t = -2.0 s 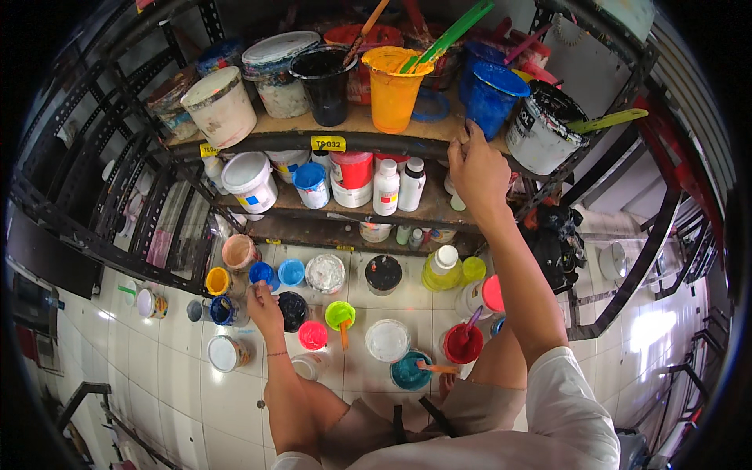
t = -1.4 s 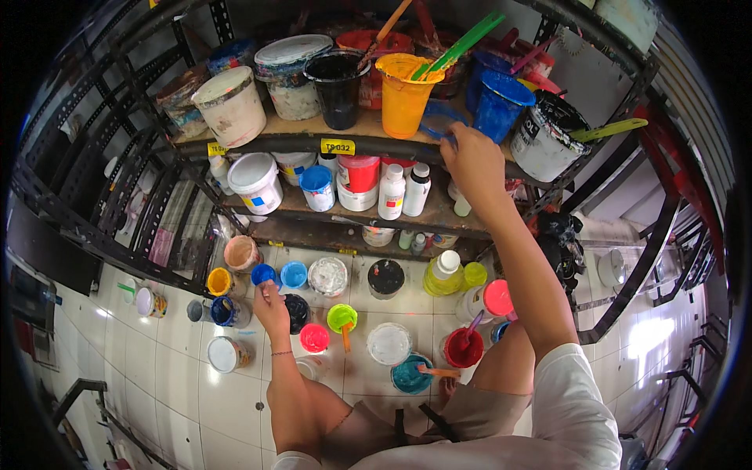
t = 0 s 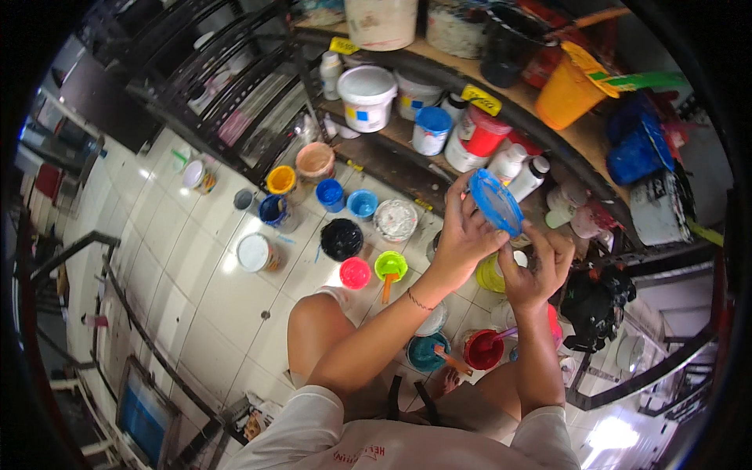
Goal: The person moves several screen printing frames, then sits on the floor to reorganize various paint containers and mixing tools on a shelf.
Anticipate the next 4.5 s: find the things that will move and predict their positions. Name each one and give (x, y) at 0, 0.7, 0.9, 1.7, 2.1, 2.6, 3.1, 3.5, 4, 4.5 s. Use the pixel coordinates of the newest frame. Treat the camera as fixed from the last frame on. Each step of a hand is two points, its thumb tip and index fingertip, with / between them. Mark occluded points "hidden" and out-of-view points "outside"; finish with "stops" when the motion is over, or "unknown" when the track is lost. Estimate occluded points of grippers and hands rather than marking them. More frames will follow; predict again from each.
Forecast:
translucent blue lid: (496, 202) (336, 191) stops
small translucent white tub: (335, 295) (335, 295) (335, 295) (335, 295) (335, 295) (335, 295) (335, 295) (335, 295) (339, 302) (362, 311)
left hand: (503, 231)/(466, 168) (337, 201)/(328, 169) (339, 201)/(329, 172) (337, 194)/(328, 179) (370, 214)/(364, 202) (311, 261)/(312, 252) (254, 264)/(258, 271) (255, 265)/(262, 271) (308, 294)/(323, 303) (334, 303)/(341, 315)
right hand: (505, 244)/(527, 226) (481, 324)/(494, 294) (477, 325)/(493, 296) (472, 312)/(482, 278) (464, 346)/(479, 322) (466, 354)/(486, 338) (468, 316)/(472, 281) (461, 309)/(467, 278) (473, 309)/(479, 277) (479, 314)/(486, 280)

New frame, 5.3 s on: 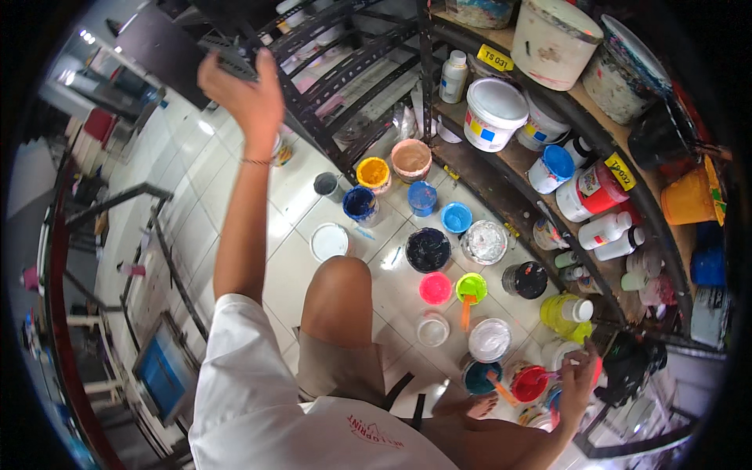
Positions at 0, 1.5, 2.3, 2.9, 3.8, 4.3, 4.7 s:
translucent blue lid: (422, 195) (407, 220) (403, 222) stops
cup of royal blue paint: (422, 200) (406, 221) (402, 224) stops
tub of peach paint: (410, 160) (410, 160) (410, 160) (416, 162) (474, 164) (480, 157) (480, 157)
left hand: (283, 53)/(227, 51) (261, 17)/(244, 14) (258, 19)/(253, 17) (264, 17)/(232, 14) (267, 17)/(232, 12) (262, 18)/(241, 16) (264, 17)/(240, 13)
right hand: (565, 363)/(583, 340) (417, 202)/(437, 196) (430, 187)/(433, 187) (433, 176)/(435, 177) (496, 175)/(494, 177) (406, 203)/(427, 195) (393, 236)/(410, 199)

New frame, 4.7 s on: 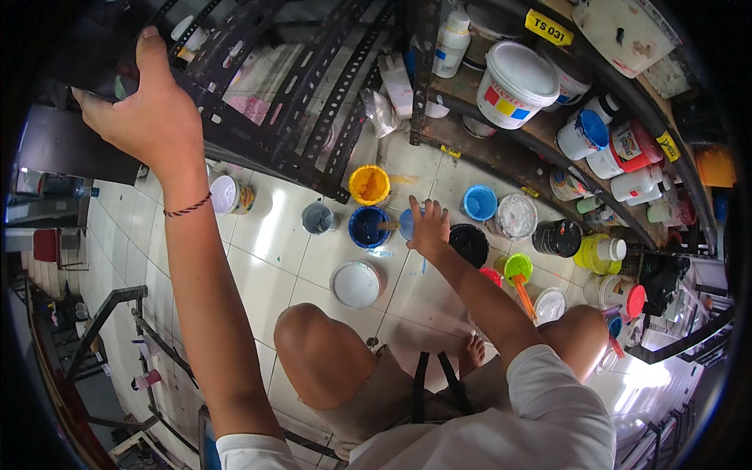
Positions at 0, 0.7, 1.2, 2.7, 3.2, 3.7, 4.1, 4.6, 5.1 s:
translucent blue lid: (410, 223) (442, 153) (451, 123) (457, 121) stops
cup of royal blue paint: (410, 226) (438, 158) (446, 129) stops
white tub of yellow paint: (369, 186) (369, 186) (369, 186) (364, 183) (377, 183) (366, 185) (396, 172) (446, 185) (656, 137)
left hand: (152, 30)/(110, 48) (156, 29)/(103, 56) (152, 24)/(121, 42) (136, 56)/(122, 42) (147, 38)/(142, 44) (140, 54)/(128, 70) (148, 31)/(126, 48) (163, 36)/(100, 65) (182, 41)/(113, 68)
right hand: (410, 245)/(414, 198) (435, 174)/(459, 137) (445, 140)/(467, 118) (367, 209)/(381, 173) (372, 194)/(391, 187) (365, 192)/(388, 180) (396, 187)/(415, 174) (439, 207)/(466, 183) (587, 203)/(634, 120)

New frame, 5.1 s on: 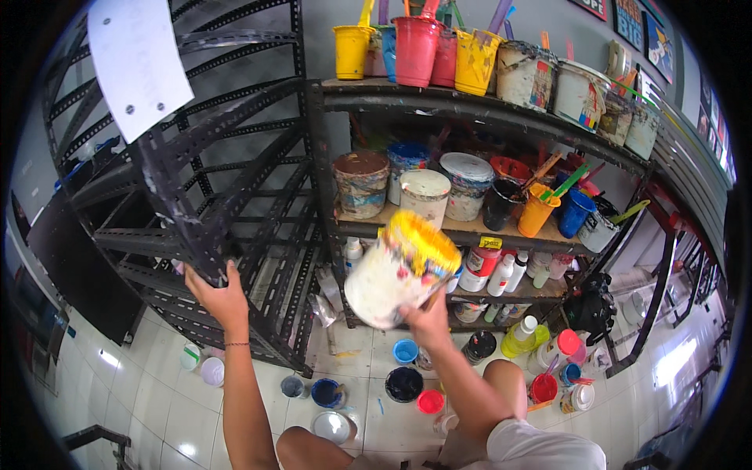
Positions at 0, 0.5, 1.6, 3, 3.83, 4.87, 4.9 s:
white tub of yellow paint: (399, 270) (395, 119) (482, 182) (451, 166) (450, 224) (424, 316) (419, 320)
right hand: (392, 307)/(424, 259) (377, 153)/(435, 127) (450, 208)/(499, 184) (435, 193)/(485, 165) (432, 248)/(478, 229) (427, 334)/(446, 327) (422, 338)/(441, 332)

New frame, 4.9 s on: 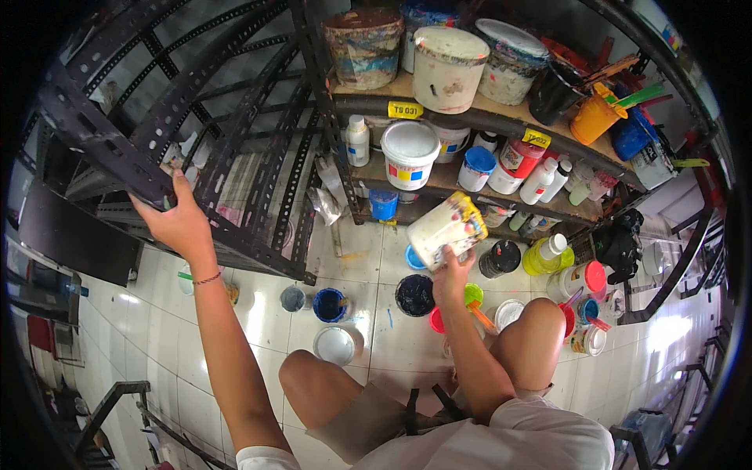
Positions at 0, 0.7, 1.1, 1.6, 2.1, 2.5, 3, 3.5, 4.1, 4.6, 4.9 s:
white tub of yellow paint: (447, 229) (430, 218) (388, 237) (364, 237) (358, 233) stops
cup of light blue paint: (416, 257) (416, 257) (416, 257) (416, 257) (416, 257) (416, 257) (416, 257) (416, 259) (397, 248) (356, 134) outside
left hand: (176, 166)/(138, 178) (173, 168)/(152, 176) (173, 167)/(153, 177) (162, 187)/(152, 166) (170, 168)/(153, 179) (172, 164)/(153, 172) (184, 181)/(157, 189) (404, 271)/(404, 252) (400, 258)/(395, 248) (371, 155)/(372, 135) outside
right hand: (446, 247)/(467, 240) (431, 219)/(439, 226) (389, 243)/(408, 245) (360, 255)/(384, 242) (458, 246)/(473, 240) (464, 259)/(474, 265) (442, 244)/(461, 224) (485, 268)/(488, 253) (465, 260)/(467, 243) (450, 229)/(452, 211) (443, 229)/(446, 213)

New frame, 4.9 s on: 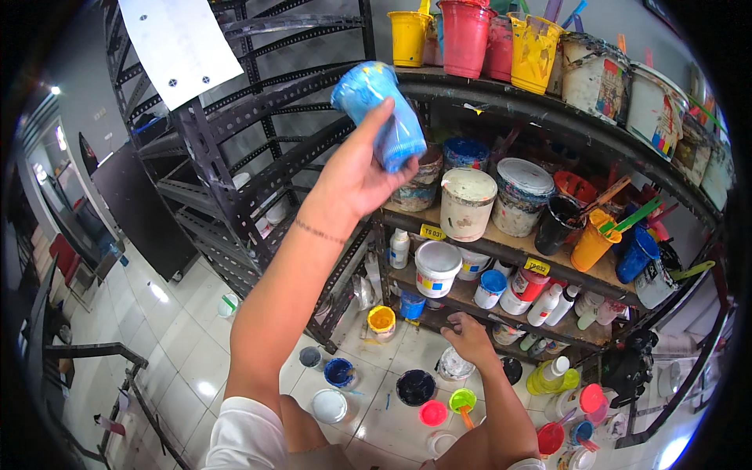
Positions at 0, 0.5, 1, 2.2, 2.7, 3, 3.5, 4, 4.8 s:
cup of light blue paint: (380, 114) (387, 11) (399, 28) hidden hidden hidden hidden (406, 36) (406, 36)
cup of neon pink paint: (432, 414) (432, 414) (432, 414) (432, 414) (436, 422) (430, 420) (434, 418) (584, 125) (470, 215)
left hand: (384, 105)/(395, 114) (406, 23)/(375, 24) (421, 52)/(373, 43) unknown
right hand: (441, 331)/(449, 320) (432, 336)/(440, 324) (433, 346)/(442, 332) (452, 390)/(450, 389) (411, 423)/(435, 423) (418, 417)/(437, 414) (418, 414)/(433, 410) (552, 146)/(567, 139) (455, 233)/(474, 222)

